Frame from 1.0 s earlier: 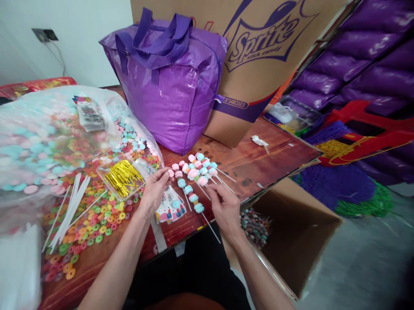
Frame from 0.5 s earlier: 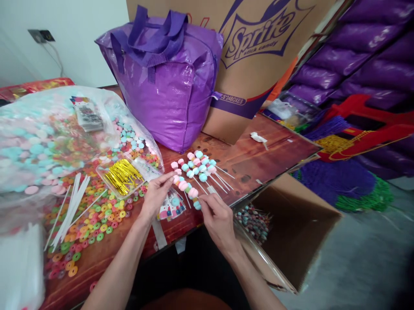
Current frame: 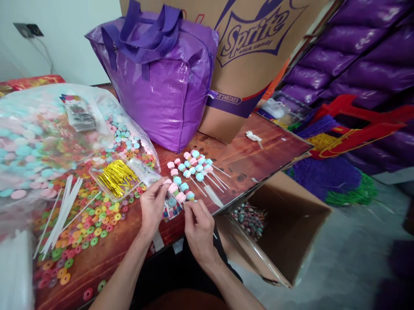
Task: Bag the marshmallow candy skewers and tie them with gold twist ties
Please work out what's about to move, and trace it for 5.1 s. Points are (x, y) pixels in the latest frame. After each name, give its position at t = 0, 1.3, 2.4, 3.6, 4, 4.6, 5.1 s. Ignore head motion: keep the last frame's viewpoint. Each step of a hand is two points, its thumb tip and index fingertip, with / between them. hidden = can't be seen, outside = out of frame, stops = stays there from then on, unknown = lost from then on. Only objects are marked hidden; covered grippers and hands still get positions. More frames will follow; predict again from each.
pink marshmallow skewer: (175, 190) (200, 188) (197, 192) stops
blue marshmallow skewer: (185, 188) (185, 188) (185, 188) (185, 188) (185, 188) (190, 209) (178, 224)
clear printed candy wrapper: hidden (158, 191) (161, 201) (152, 218) (161, 213) (152, 200) (149, 205)
left hand: (169, 184)/(168, 179) (158, 191)/(151, 207) (154, 205)/(151, 208) (149, 214)/(146, 214) (151, 205)/(146, 205) (136, 197)/(135, 198) (142, 195)/(139, 198)
right hand: (190, 205)/(182, 209) (214, 202)/(210, 204) (167, 210)/(166, 216) (176, 215)/(185, 231) (201, 212)/(201, 225) (212, 220)/(209, 226) (207, 226)/(201, 230)

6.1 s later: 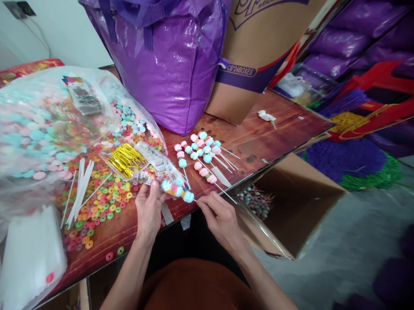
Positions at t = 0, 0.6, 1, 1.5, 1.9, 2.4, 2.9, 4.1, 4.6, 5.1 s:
blue marshmallow skewer: (177, 191) (172, 193) (171, 192) (168, 192) (168, 193) (167, 195) (169, 191) (169, 190) (172, 187) (171, 186)
clear printed candy wrapper: (153, 182) (155, 181) (151, 179) (153, 178) (153, 178) (155, 176) (160, 176) (157, 180) (162, 174) (164, 176)
left hand: (158, 180)/(158, 180) (160, 181)/(162, 180) (160, 181)/(158, 178) (159, 182)/(161, 177) (158, 181)/(162, 179) (162, 182)/(165, 180) (175, 188)/(180, 188) (166, 183)/(169, 183) (172, 191)/(169, 188) (167, 190)/(168, 187)
right hand: (202, 201)/(197, 208) (189, 206)/(188, 215) (192, 206)/(186, 213) (183, 207)/(182, 214) (188, 209)/(182, 213) (182, 213)/(175, 218) (182, 209)/(174, 211) (188, 202)/(182, 207) stops

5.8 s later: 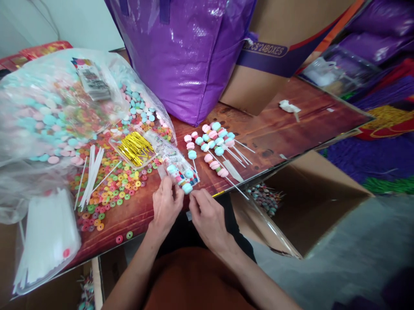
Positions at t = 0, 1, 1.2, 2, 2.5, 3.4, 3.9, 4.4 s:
blue marshmallow skewer: (180, 179) (172, 182) (175, 178) (183, 171) (174, 172) (158, 165) (119, 178) (103, 178)
clear printed candy wrapper: (171, 169) (164, 171) (168, 170) (178, 166) (171, 170) (158, 165) (119, 178) (103, 178)
left hand: (176, 188)/(177, 188) (168, 162)/(170, 168) (182, 164)/(182, 170) (178, 164)/(181, 165) (181, 164)/(180, 167) (176, 175)/(183, 178) (131, 190)/(143, 182) (113, 186)/(117, 195)
right hand: (194, 195)/(189, 202) (191, 199)/(182, 197) (194, 197)/(184, 193) (198, 190)/(188, 185) (191, 195)/(183, 191) (180, 194)/(182, 206) (141, 193)/(148, 207) (142, 155)/(143, 158)

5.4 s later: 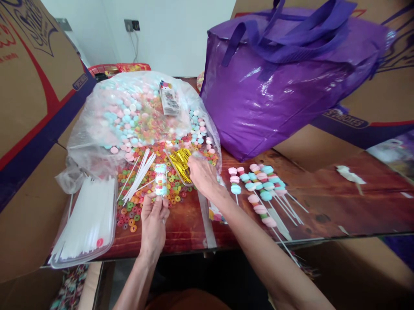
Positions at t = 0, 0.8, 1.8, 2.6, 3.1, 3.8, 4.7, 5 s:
blue marshmallow skewer: (161, 180) (173, 177) (215, 194) (225, 195) (247, 205) (299, 247) hidden hidden
clear printed candy wrapper: (161, 180) (173, 177) (215, 194) (225, 195) (247, 205) (299, 247) hidden hidden
clear printed candy wrapper: hidden hidden hidden hidden hidden hidden (219, 194) (232, 202)
gold twist tie: hidden (180, 198) (210, 217) hidden hidden (308, 283) hidden hidden
left hand: (163, 197)/(159, 197) (172, 196)/(166, 198) (217, 215)/(206, 217) (223, 214)/(212, 211) (241, 213)/(244, 216) (273, 248)/(274, 245) (218, 196)/(217, 198) (236, 213)/(222, 201)
right hand: (195, 165)/(188, 164) (189, 199)/(188, 206) (214, 214)/(215, 222) (229, 223)/(218, 214) (254, 230)/(248, 236) (322, 290)/(302, 285) (243, 238)/(236, 234) (240, 218)/(233, 224)

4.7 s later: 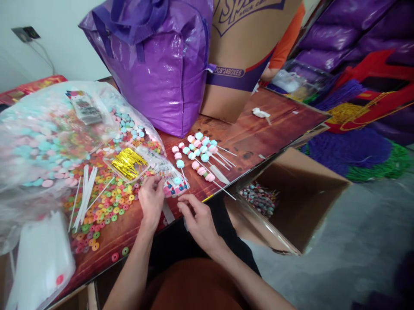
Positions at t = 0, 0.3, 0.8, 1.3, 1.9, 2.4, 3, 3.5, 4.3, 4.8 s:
pink marshmallow skewer: (202, 171) (202, 171) (202, 171) (202, 171) (203, 171) (203, 172) (188, 189) (187, 194) (176, 193) (173, 191)
clear printed candy wrapper: (163, 177) (165, 180) (164, 186) (162, 193) (171, 189) (158, 184) (155, 182) (156, 183) (153, 180) (157, 178)
left hand: (163, 179)/(163, 182) (168, 187)/(157, 184) (162, 190)/(162, 192) (163, 190)/(162, 192) (163, 185)/(159, 186) (155, 182)/(153, 184) (151, 178)/(147, 184) (156, 180)/(153, 179) (163, 183)/(162, 181) (164, 182)/(165, 180)
right hand: (180, 203)/(177, 203) (173, 190)/(173, 196) (176, 191)/(185, 206) (180, 190)/(189, 204) (217, 183)/(216, 190) (218, 189)/(218, 190) (216, 201)/(211, 207) (215, 201)/(212, 209) (200, 202)/(196, 209) (190, 207)/(191, 215)

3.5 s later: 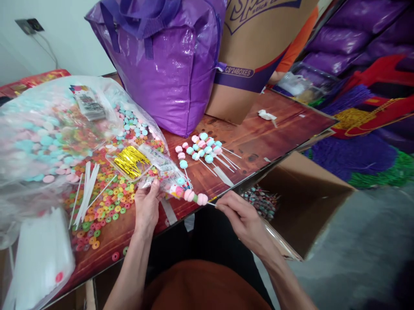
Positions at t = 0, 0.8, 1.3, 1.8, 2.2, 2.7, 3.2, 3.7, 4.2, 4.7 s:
pink marshmallow skewer: (190, 195) (179, 194) (176, 192) (174, 193) (175, 192) (173, 193) (176, 192) (171, 186) (165, 180) (153, 181)
clear printed candy wrapper: (160, 183) (156, 180) (160, 178) (161, 181) (164, 178) (160, 180) (167, 182) (169, 184) (165, 179) (154, 181)
left hand: (160, 180)/(157, 179) (166, 183)/(165, 181) (168, 183)/(168, 180) (174, 185)/(174, 186) (181, 186)/(182, 189) (161, 177)/(169, 179) (168, 178)/(173, 180) (178, 183)/(181, 185) (179, 188)/(182, 187) (173, 192)/(179, 187)
right hand: (220, 203)/(216, 212) (205, 205)/(199, 211) (194, 209)/(195, 217) (193, 207)/(189, 214) (191, 207)/(189, 215) (192, 207)/(190, 215) (186, 204)/(186, 210) (185, 198)/(189, 206) (184, 209)/(185, 221) (177, 202)/(179, 212)

